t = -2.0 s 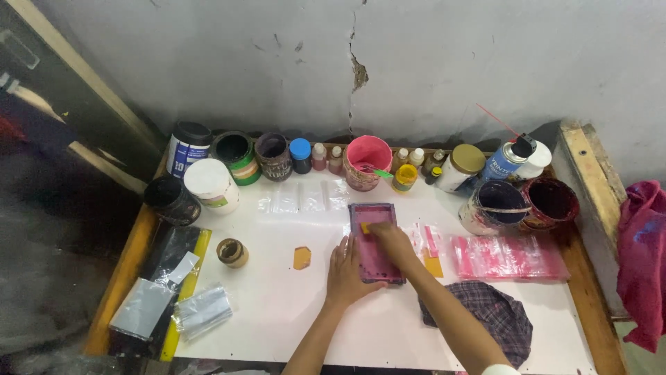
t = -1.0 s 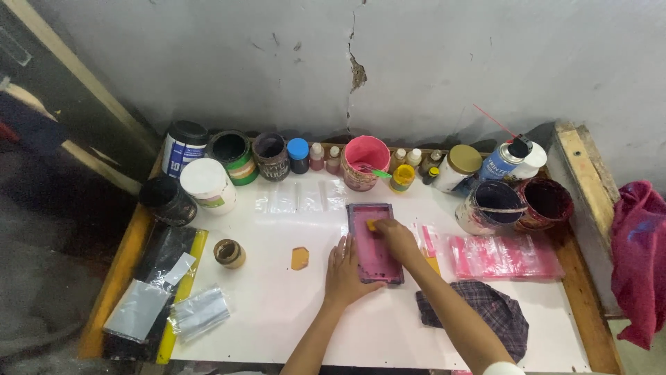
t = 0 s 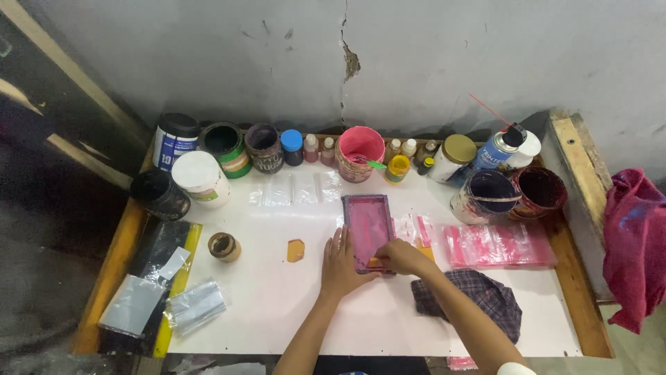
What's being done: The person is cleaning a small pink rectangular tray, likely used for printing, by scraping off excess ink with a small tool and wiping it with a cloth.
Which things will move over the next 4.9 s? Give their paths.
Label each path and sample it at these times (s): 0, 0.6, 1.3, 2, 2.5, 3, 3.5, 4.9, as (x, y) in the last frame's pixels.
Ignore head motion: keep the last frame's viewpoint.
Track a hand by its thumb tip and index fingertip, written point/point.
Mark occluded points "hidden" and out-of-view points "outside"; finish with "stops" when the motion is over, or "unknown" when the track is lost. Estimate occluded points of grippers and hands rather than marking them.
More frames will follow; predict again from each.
small yellow squeegee: (375, 262) (373, 247) (365, 225) (367, 216) (362, 210) (364, 240) (363, 222) (368, 259)
right hand: (380, 262)/(377, 262) (376, 249)/(374, 247) (358, 227)/(366, 235) (363, 222)/(369, 224) (366, 213)/(362, 211) (375, 246)/(365, 240) (375, 229)/(366, 223) (372, 265)/(367, 262)

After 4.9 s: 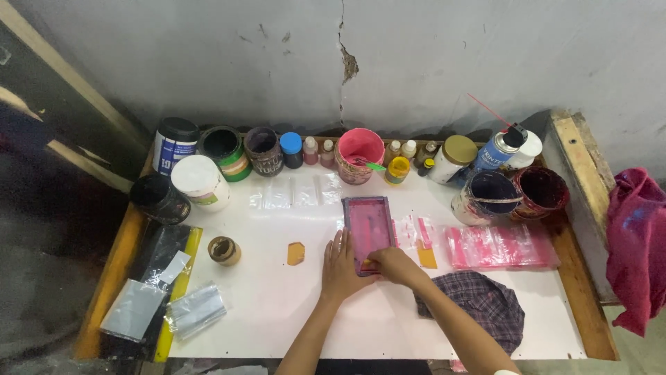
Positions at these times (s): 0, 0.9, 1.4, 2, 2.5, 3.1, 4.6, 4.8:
small yellow squeegee: (368, 261) (363, 220) (362, 243) (366, 223) (373, 261) (369, 261) (361, 218) (364, 218)
right hand: (373, 267)/(367, 264) (366, 223)/(362, 219) (369, 252)/(361, 248) (374, 228)/(365, 223) (383, 266)/(374, 262) (375, 263)/(369, 258) (362, 218)/(367, 230) (362, 218)/(368, 230)

